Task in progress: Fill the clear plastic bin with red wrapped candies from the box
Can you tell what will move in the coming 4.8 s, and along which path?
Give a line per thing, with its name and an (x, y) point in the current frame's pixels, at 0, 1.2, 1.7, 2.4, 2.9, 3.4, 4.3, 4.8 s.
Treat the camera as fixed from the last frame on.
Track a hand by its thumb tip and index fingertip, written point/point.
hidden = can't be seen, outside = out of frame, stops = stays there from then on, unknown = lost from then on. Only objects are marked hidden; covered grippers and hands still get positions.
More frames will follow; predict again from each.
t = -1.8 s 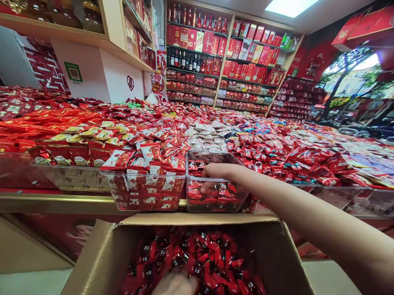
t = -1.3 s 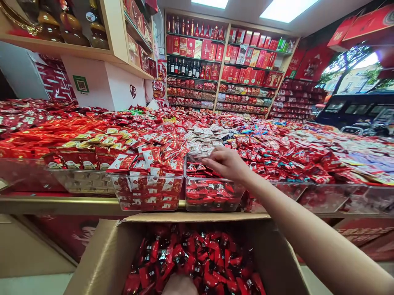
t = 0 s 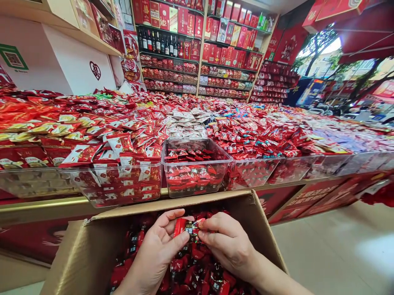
red and black wrapped candy: hidden hidden hidden (195, 223) (193, 222) (200, 190) hidden hidden
left hand: (191, 230)/(185, 209) (187, 231)/(188, 228) (178, 275)/(184, 252) (192, 224)/(190, 232) (186, 220)/(186, 223) (179, 215)/(182, 213) (187, 226)/(187, 227) (185, 258)/(187, 254)
right hand: (206, 239)/(198, 239) (196, 174)/(195, 170) (189, 146)/(192, 149) (193, 239)/(191, 226) (201, 214)/(202, 221) (213, 200)/(209, 197) (205, 168)/(204, 167) (195, 150)/(190, 152)

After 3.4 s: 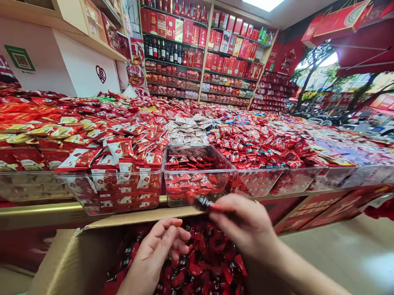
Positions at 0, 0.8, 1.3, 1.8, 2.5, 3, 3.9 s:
red and black wrapped candy: hidden hidden hidden hidden (188, 238) (180, 251) (188, 235)
left hand: (178, 228)/(182, 225) (187, 241)/(186, 241) (183, 275)/(185, 270) (187, 281)/(191, 260) (188, 237)/(196, 227) (182, 235)/(190, 229) (191, 239)/(184, 230)
right hand: (216, 214)/(212, 211) (207, 176)/(206, 174) (198, 158)/(192, 159) (187, 267)/(183, 258) (191, 229)/(193, 238) (193, 257)/(184, 236) (184, 273)/(185, 261)

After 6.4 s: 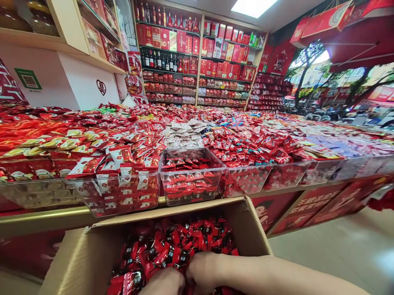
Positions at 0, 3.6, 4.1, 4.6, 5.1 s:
right hand: outside/(200, 289) (174, 155)/(172, 156) (172, 170)/(171, 165) (166, 149)/(169, 152) (170, 220)/(176, 231)

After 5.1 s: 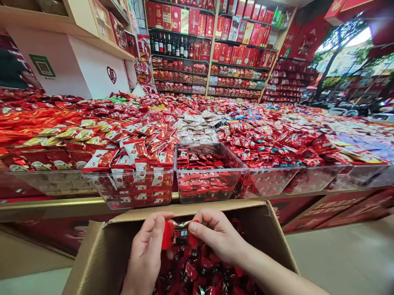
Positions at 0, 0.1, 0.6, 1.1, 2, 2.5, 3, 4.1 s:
red and black wrapped candy: (180, 234) (184, 224) (179, 219) (187, 177) hidden hidden hidden hidden
left hand: (166, 219)/(171, 215) (172, 224)/(178, 223) (183, 230)/(174, 215) (161, 216)/(156, 204) (166, 219)/(167, 212) (167, 220)/(167, 213) (170, 222)/(168, 214) (183, 223)/(185, 221)
right hand: (189, 223)/(195, 233) (194, 221)/(195, 229) (194, 244)/(193, 221) (198, 185)/(196, 186) (195, 161)/(195, 159) (185, 245)/(190, 245) unknown

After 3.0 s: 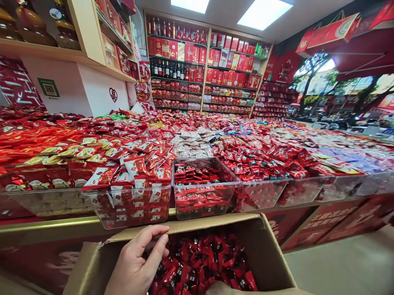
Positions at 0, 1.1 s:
left hand: (168, 240)/(167, 231) (181, 241)/(184, 239)

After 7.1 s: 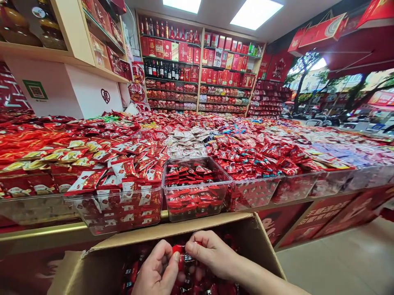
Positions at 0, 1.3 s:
left hand: (183, 252)/(177, 267) (175, 244)/(171, 236)
right hand: (186, 248)/(188, 257) (188, 264)/(186, 245)

